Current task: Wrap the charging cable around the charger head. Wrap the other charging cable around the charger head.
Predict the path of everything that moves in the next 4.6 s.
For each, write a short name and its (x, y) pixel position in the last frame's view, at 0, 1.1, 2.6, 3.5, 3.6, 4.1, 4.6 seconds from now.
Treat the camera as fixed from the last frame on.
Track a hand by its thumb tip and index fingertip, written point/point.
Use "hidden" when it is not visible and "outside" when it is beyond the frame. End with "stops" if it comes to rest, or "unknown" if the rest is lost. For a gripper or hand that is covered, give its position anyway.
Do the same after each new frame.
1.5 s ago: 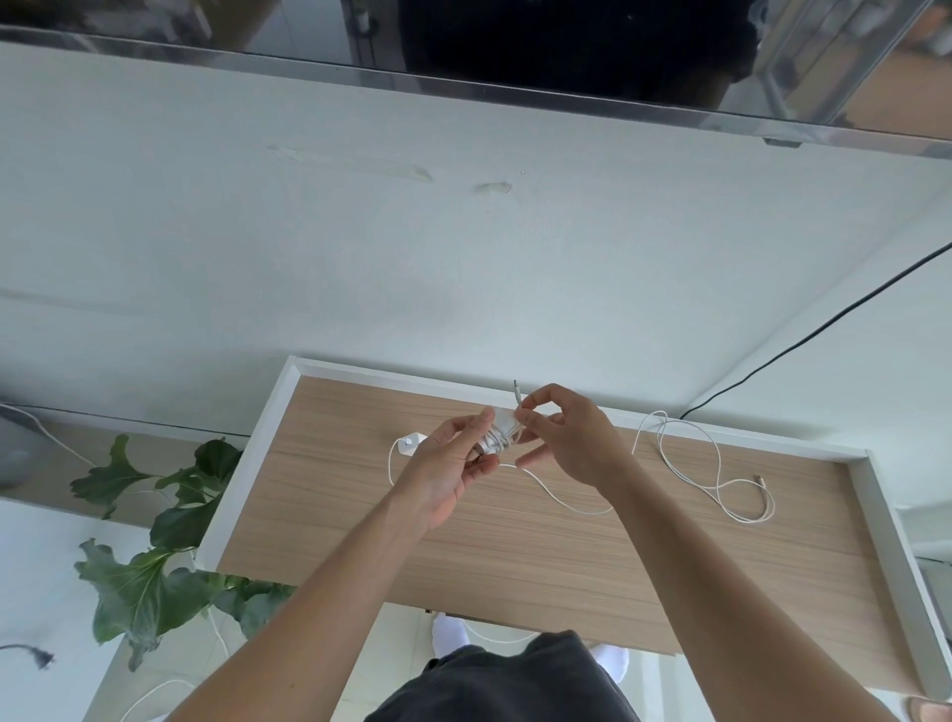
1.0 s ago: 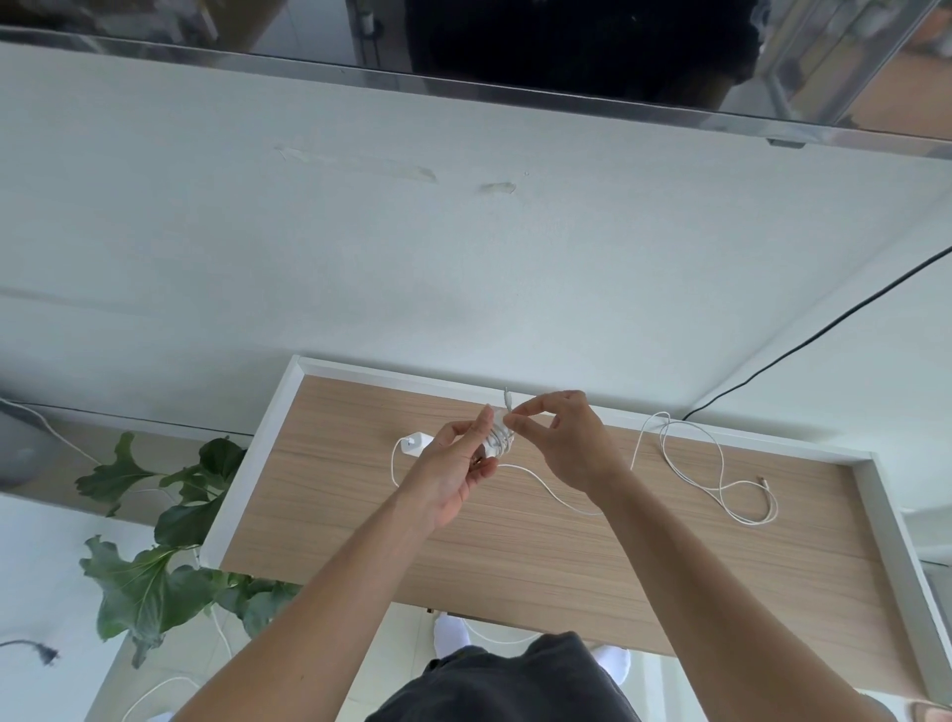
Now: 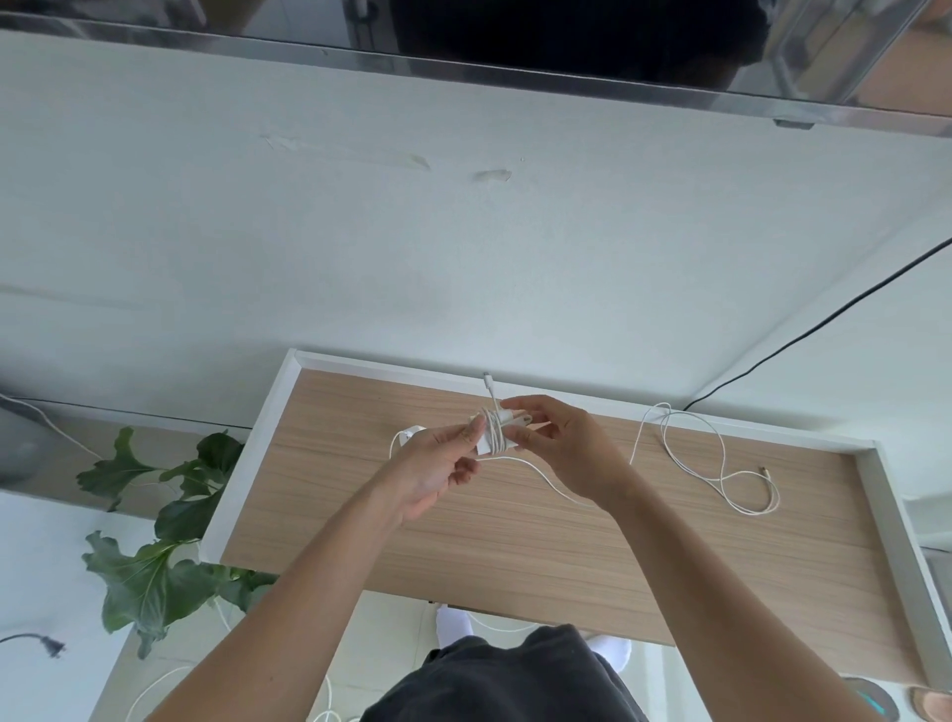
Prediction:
white charger with cable: (497, 429) (448, 509) (468, 514) stops
white charger with long cable: (409, 436) (409, 436) (424, 411) (471, 385) (468, 381) (518, 373) (539, 415)
left hand: (484, 421)/(497, 436) (437, 512)/(447, 503) (419, 421)/(417, 424) (459, 374)/(465, 385) (457, 369)/(465, 380) (506, 357)/(510, 370) (537, 398)/(527, 414)
right hand: (508, 428)/(504, 407) (457, 505)/(453, 490) (436, 407)/(430, 421) (491, 378)/(495, 373) (504, 374)/(507, 384) (526, 399)/(548, 430) (560, 366)/(554, 401)

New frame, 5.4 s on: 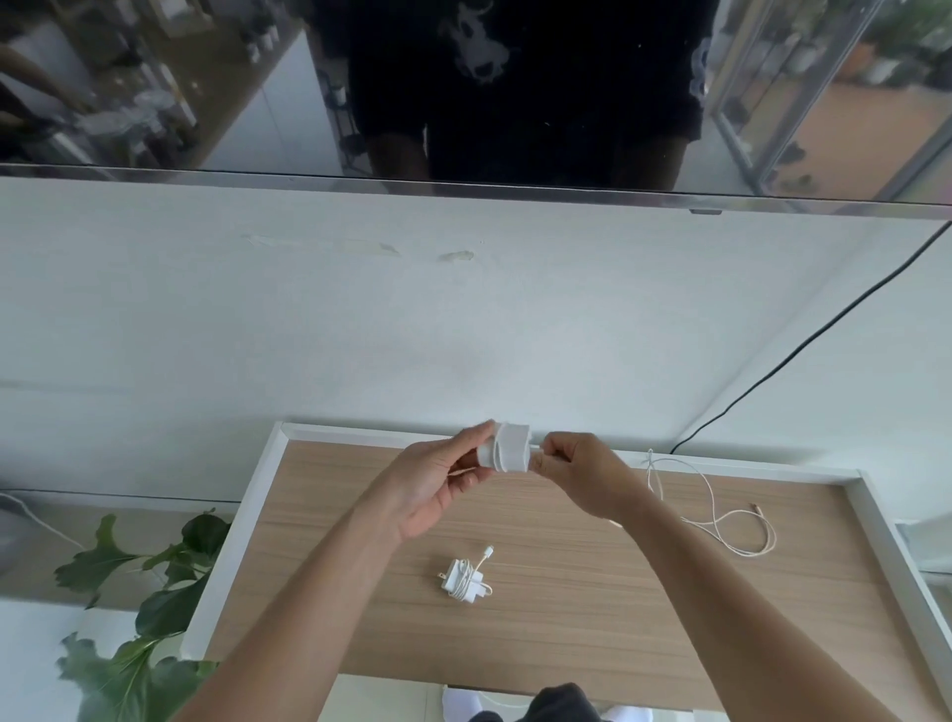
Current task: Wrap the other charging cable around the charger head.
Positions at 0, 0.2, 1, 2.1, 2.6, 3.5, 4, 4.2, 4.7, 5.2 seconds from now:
white charger with long cable: (507, 448) (518, 491) (497, 439) (473, 445) (481, 434) (474, 458) (469, 428) (467, 421) (488, 453) (479, 461)
left hand: (490, 432)/(499, 444) (507, 468)/(507, 478) (483, 428)/(492, 440) (458, 438)/(464, 448) (461, 426)/(475, 435) (476, 442)/(472, 459) (455, 419)/(463, 430) (452, 415)/(464, 422) (467, 437)/(481, 446) (474, 445)/(464, 455)
right hand: (526, 458)/(556, 478) (533, 426)/(552, 456) (498, 471)/(503, 510) (493, 484)/(469, 454) (492, 471)/(501, 488) (490, 456)/(482, 471) (491, 459)/(475, 439) (493, 458)/(481, 446) (504, 465)/(527, 473) (501, 443)/(495, 448)

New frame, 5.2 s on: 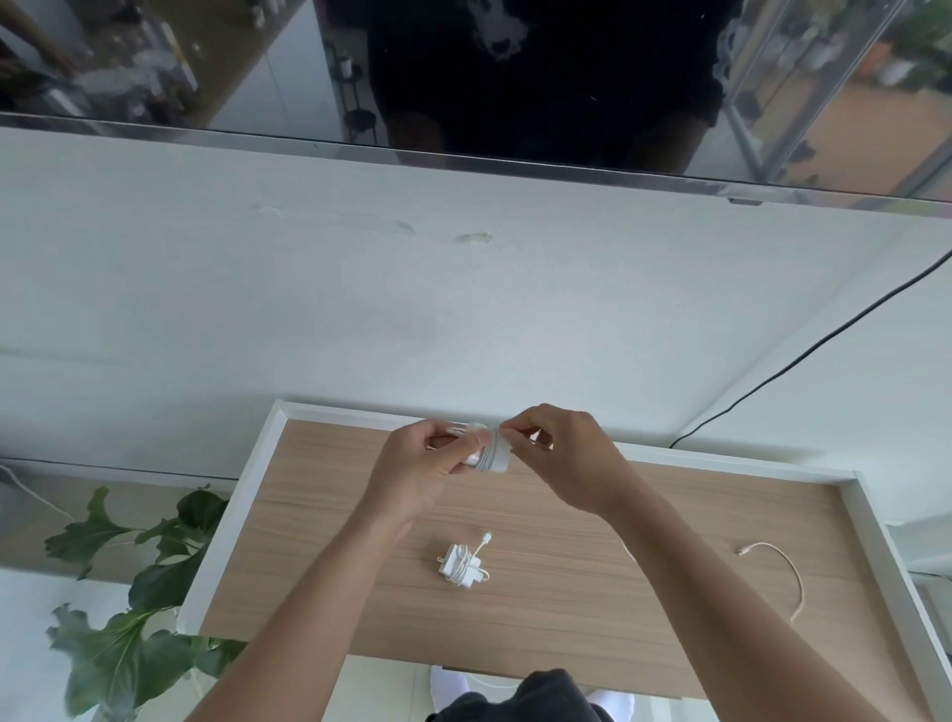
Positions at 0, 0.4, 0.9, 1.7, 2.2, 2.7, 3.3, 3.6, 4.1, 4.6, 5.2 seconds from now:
white charger with long cable: (488, 448) (483, 433) (458, 388) (463, 431) (483, 453) (475, 468) (469, 439) (478, 433) (472, 426) (464, 419) (477, 474)
left hand: (485, 432)/(473, 442) (481, 422)/(483, 439) (439, 381)/(450, 385) (447, 421)/(449, 435) (459, 434)/(474, 445) (467, 452)/(462, 457) (452, 424)/(464, 433) (457, 419)/(471, 425) (457, 417)/(469, 422) (444, 408)/(463, 412) (467, 456)/(467, 458)
right hand: (512, 431)/(505, 436) (495, 440)/(485, 418) (506, 457)/(500, 468) (485, 454)/(487, 471) (499, 465)/(526, 485) (505, 437)/(501, 461) (498, 438)/(475, 421) (511, 424)/(490, 415) (492, 444)/(475, 418) (504, 449)/(516, 471) (510, 439)/(504, 463)

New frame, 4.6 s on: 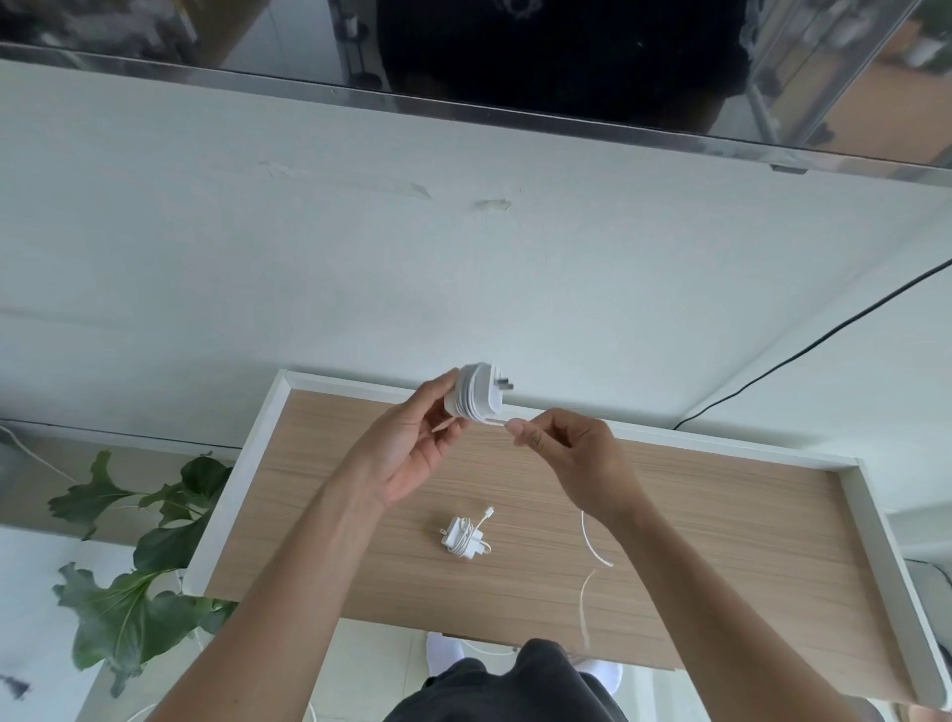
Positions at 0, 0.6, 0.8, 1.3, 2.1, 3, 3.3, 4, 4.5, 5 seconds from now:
white charger with long cable: (476, 392) (488, 448) (482, 440) (468, 391) (483, 450) (484, 466) (478, 457) (500, 436) (502, 485) (473, 467)
left hand: (457, 380)/(475, 385) (478, 429)/(477, 432) (474, 421)/(468, 430) (451, 379)/(462, 388) (480, 432)/(465, 446) (473, 438)/(480, 450) (476, 432)/(461, 450) (482, 410)/(498, 427) (503, 458)/(506, 465) (465, 421)/(482, 443)
right hand: (517, 423)/(527, 445) (522, 414)/(515, 437) (508, 412)/(504, 433) (490, 439)/(486, 460) (510, 424)/(512, 447) (532, 431)/(551, 444) (515, 422)/(516, 443) (500, 469)/(493, 494) (548, 423)/(534, 421) (536, 446)/(518, 436)

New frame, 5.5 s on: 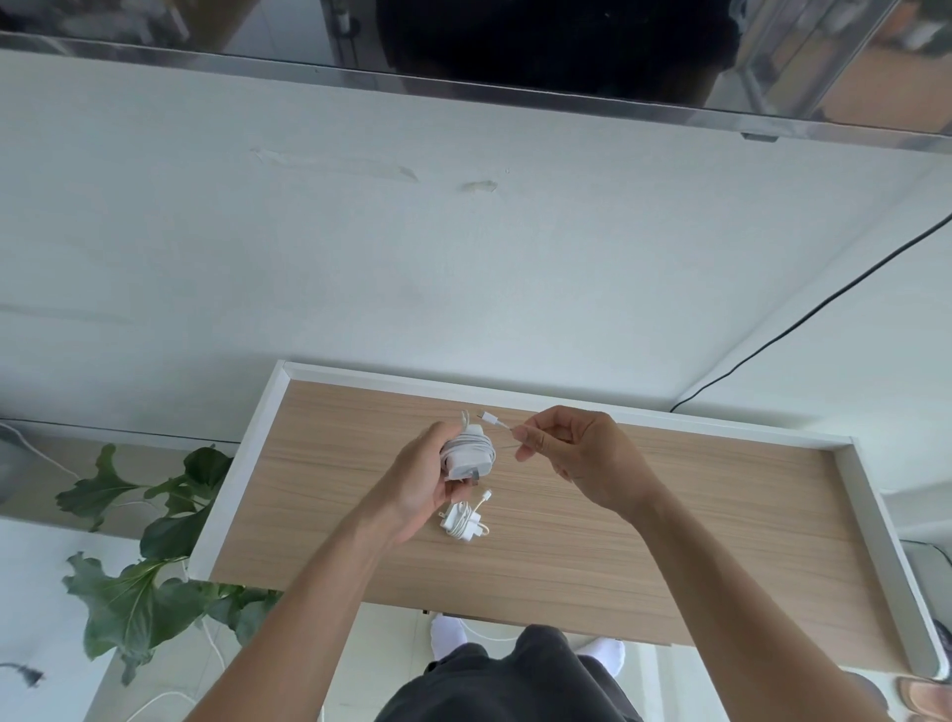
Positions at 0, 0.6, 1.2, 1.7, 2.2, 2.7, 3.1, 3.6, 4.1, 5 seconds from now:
white charger with cable: (463, 521) (463, 521) (463, 521) (463, 521) (463, 521) (463, 521) (463, 521) (463, 521) (463, 521) (469, 493)
white charger with long cable: (467, 454) (482, 446) (482, 452) (484, 448) (487, 445) (488, 441) (488, 435) (489, 437) (519, 468) (542, 484)
left hand: (462, 427)/(481, 448) (480, 424)/(490, 422) (480, 435)/(480, 417) (475, 428)/(469, 426) (479, 426)/(468, 431) (463, 434)/(461, 430) (450, 425)/(456, 435) (457, 424)/(466, 428) (476, 451)/(473, 449) (447, 508)/(473, 466)
right hand: (523, 426)/(526, 438) (525, 426)/(529, 438) (507, 431)/(512, 438) (496, 437)/(501, 415) (482, 477)/(485, 400) (484, 467)/(491, 415) (487, 456)/(493, 409) (492, 455)/(505, 421) (514, 482)/(532, 438) (542, 502)/(538, 466)

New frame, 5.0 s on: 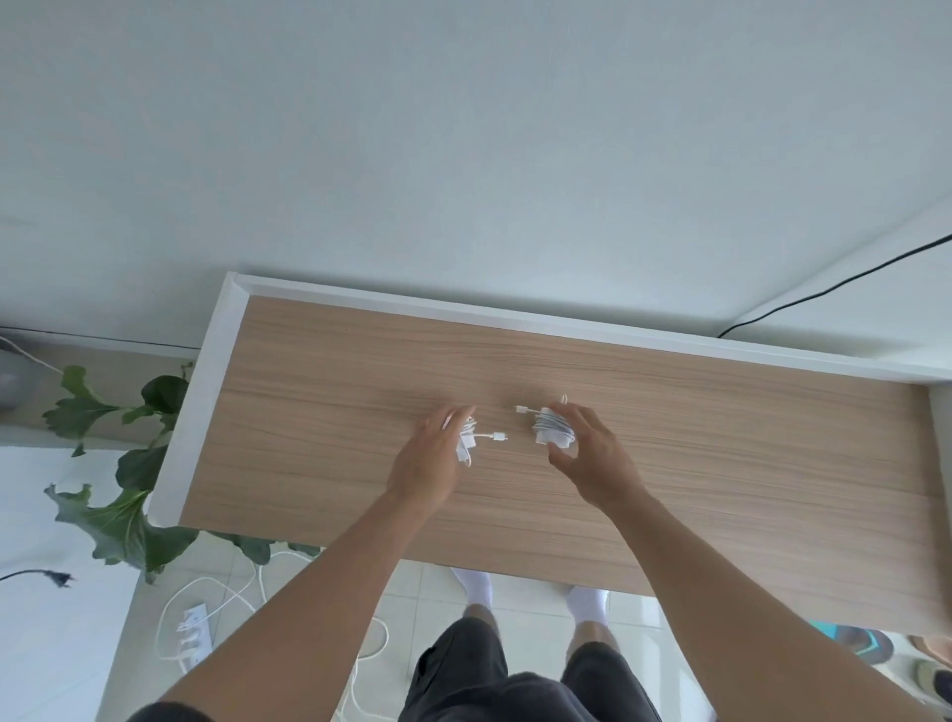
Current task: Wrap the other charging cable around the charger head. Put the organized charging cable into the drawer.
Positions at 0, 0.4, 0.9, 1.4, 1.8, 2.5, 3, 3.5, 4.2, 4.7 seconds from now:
white drawer with wooden front: hidden hidden hidden (571, 598) (566, 597) (564, 598) (558, 599) (553, 635) (541, 666) (541, 666)
left hand: (438, 455)/(470, 406) (454, 467)/(452, 417) (465, 608)/(461, 571) (444, 620)/(431, 598) (454, 627)/(439, 605) (443, 633)/(452, 576) (455, 630)/(465, 594) (470, 676)/(478, 659) (472, 616)/(468, 598) (466, 501)/(432, 436)
right hand: (551, 450)/(550, 407) (568, 477)/(584, 424) (665, 604)/(674, 571) (674, 640)/(692, 609) (662, 648)/(686, 627) (598, 656)/(598, 611) (583, 646)/(585, 608) (578, 687)/(564, 677) (544, 647)/(563, 630) (547, 473)/(591, 427)

